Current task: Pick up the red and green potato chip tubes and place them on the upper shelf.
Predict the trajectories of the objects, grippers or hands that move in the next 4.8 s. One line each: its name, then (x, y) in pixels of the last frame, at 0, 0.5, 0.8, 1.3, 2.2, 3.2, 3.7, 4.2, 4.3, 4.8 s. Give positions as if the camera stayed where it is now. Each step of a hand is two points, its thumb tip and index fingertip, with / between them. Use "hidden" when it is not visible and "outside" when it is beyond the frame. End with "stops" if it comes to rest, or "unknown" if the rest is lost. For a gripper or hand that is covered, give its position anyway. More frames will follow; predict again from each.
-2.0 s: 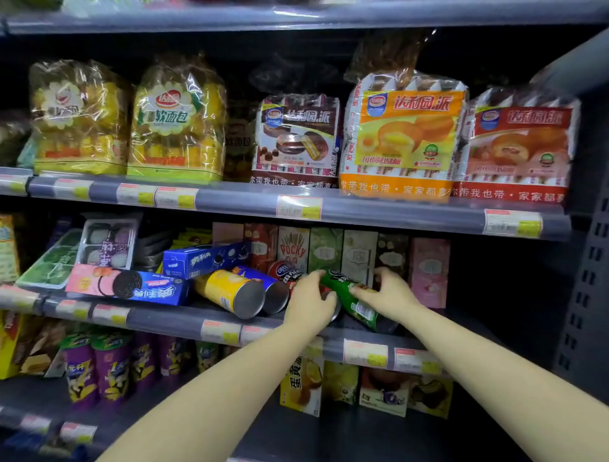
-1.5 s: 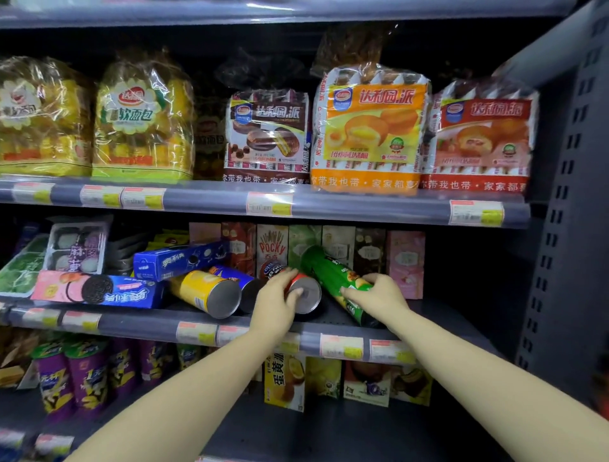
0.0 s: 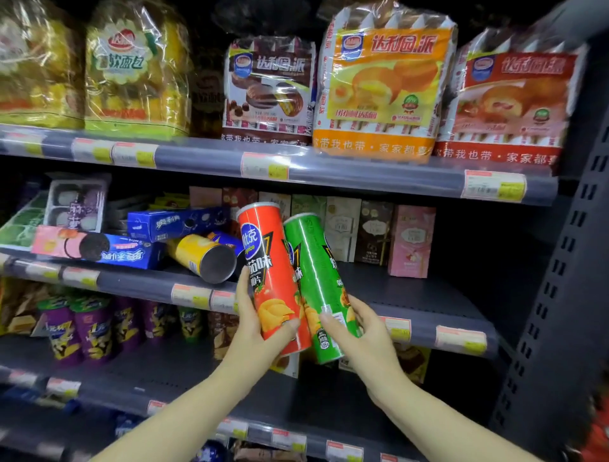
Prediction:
red Copico chip tube: (273, 277) (75, 344) outside outside outside outside outside outside outside outside
green Copico chip tube: (322, 288) (146, 320) outside outside outside outside outside outside outside outside
left hand: (299, 320)/(252, 264) (97, 368)/(53, 334) outside outside outside outside outside outside outside outside
right hand: (319, 319)/(330, 297) (132, 380)/(144, 328) outside outside outside outside outside outside outside outside

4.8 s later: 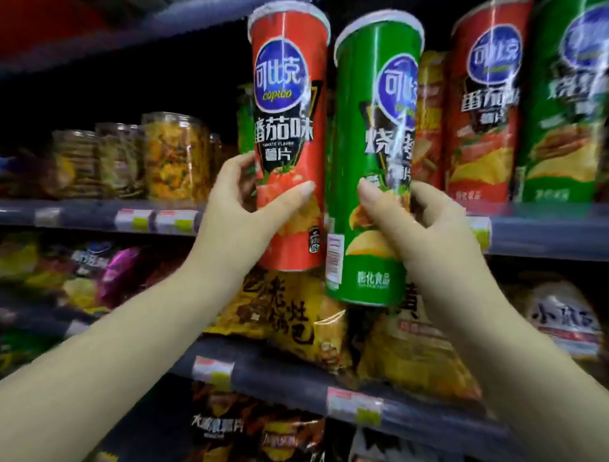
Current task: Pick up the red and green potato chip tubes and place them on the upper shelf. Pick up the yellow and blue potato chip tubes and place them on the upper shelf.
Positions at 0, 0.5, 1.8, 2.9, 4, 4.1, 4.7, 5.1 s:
red Copico chip tube: (288, 138) (351, 79) (334, 119) (385, 187) hidden hidden hidden hidden
green Copico chip tube: (374, 159) (428, 62) (387, 113) (422, 158) hidden hidden hidden hidden
left hand: (308, 187)/(271, 156) (373, 134)/(332, 96) (355, 161)/(323, 134) outside unknown
right hand: (354, 194)/(362, 200) (386, 108)/(418, 97) (372, 169)/(419, 101) outside unknown

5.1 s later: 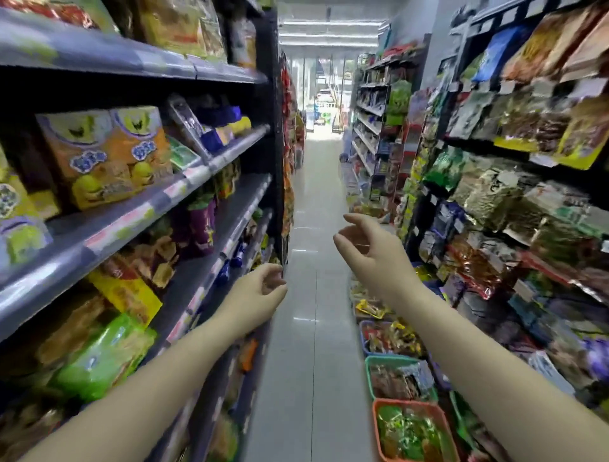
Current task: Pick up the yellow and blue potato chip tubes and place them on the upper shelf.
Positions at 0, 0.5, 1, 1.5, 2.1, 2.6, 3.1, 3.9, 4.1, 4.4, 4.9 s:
yellow Lay's chip tube: (238, 127) (238, 127) (238, 127) (238, 127) (238, 127) (239, 126) (247, 125) (249, 130) (243, 127) (235, 131) (254, 118)
blue Lay's chip tube: hidden hidden hidden (209, 132) (209, 132) (209, 134) (219, 126) (234, 130) (235, 127) (238, 121) (237, 115)
left hand: (285, 285)/(284, 268) (305, 195)/(305, 187) (293, 155)/(290, 150) (268, 142)/(265, 138) (260, 119)/(254, 116) (249, 118)/(238, 112) (258, 118)/(248, 114) (257, 117)/(251, 114) (249, 113)/(247, 113) (241, 119)/(238, 117) (264, 118)/(265, 113)
right hand: (336, 235)/(342, 212) (333, 169)/(337, 160) (302, 135)/(303, 130) (265, 117)/(261, 111) (234, 111)/(224, 110) (230, 117)/(223, 124) (239, 112)/(234, 116) (257, 123)/(248, 117) (256, 113)/(250, 114) (257, 109)/(257, 110) (260, 109)/(258, 112)

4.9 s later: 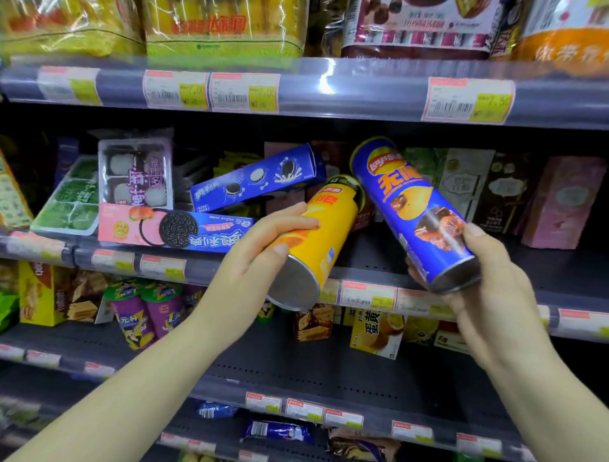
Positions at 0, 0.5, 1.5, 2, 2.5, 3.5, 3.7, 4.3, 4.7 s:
yellow Lay's chip tube: (316, 240) (336, 257) (227, 289) outside outside outside outside outside outside
blue Lay's chip tube: (415, 213) (423, 254) (299, 279) outside outside outside outside outside outside
left hand: (282, 255)/(315, 242) (327, 316)/(349, 278) (235, 343)/(216, 292) outside outside outside outside outside outside
right hand: (461, 230)/(437, 234) (458, 291)/(441, 271) (287, 371)/(290, 301) outside outside outside outside outside outside

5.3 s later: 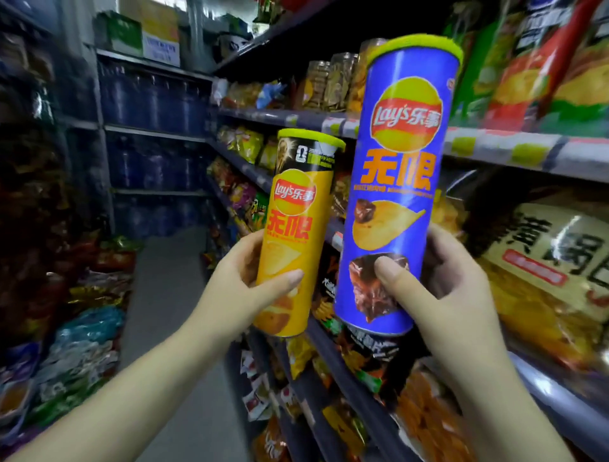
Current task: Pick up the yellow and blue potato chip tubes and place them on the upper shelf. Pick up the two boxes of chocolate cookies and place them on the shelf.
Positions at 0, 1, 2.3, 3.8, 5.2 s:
yellow Lay's chip tube: (296, 233) (393, 45) (423, 57) hidden hidden
blue Lay's chip tube: (398, 186) (365, 46) (375, 59) hidden hidden
left hand: (304, 278)/(286, 232) (392, 58)/(396, 49) (424, 81)/(417, 60) unknown
right hand: (383, 272)/(386, 223) (408, 70)/(438, 43) (430, 90)/(471, 51) unknown

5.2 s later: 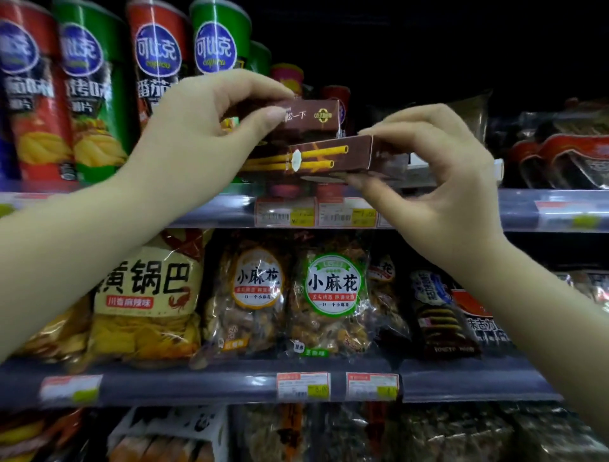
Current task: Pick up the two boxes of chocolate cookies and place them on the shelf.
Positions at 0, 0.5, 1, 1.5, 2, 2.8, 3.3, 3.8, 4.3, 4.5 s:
brown Pejoy chocolate cookie box: (290, 118) (316, 185) (352, 281) (488, 436) outside outside outside outside outside outside
brown Pejoy chocolate cookie box: (306, 159) (330, 185) (434, 289) outside hidden hidden hidden hidden outside outside
right hand: (353, 167)/(368, 131) (386, 197)/(389, 156) (537, 247)/(528, 172) outside unknown

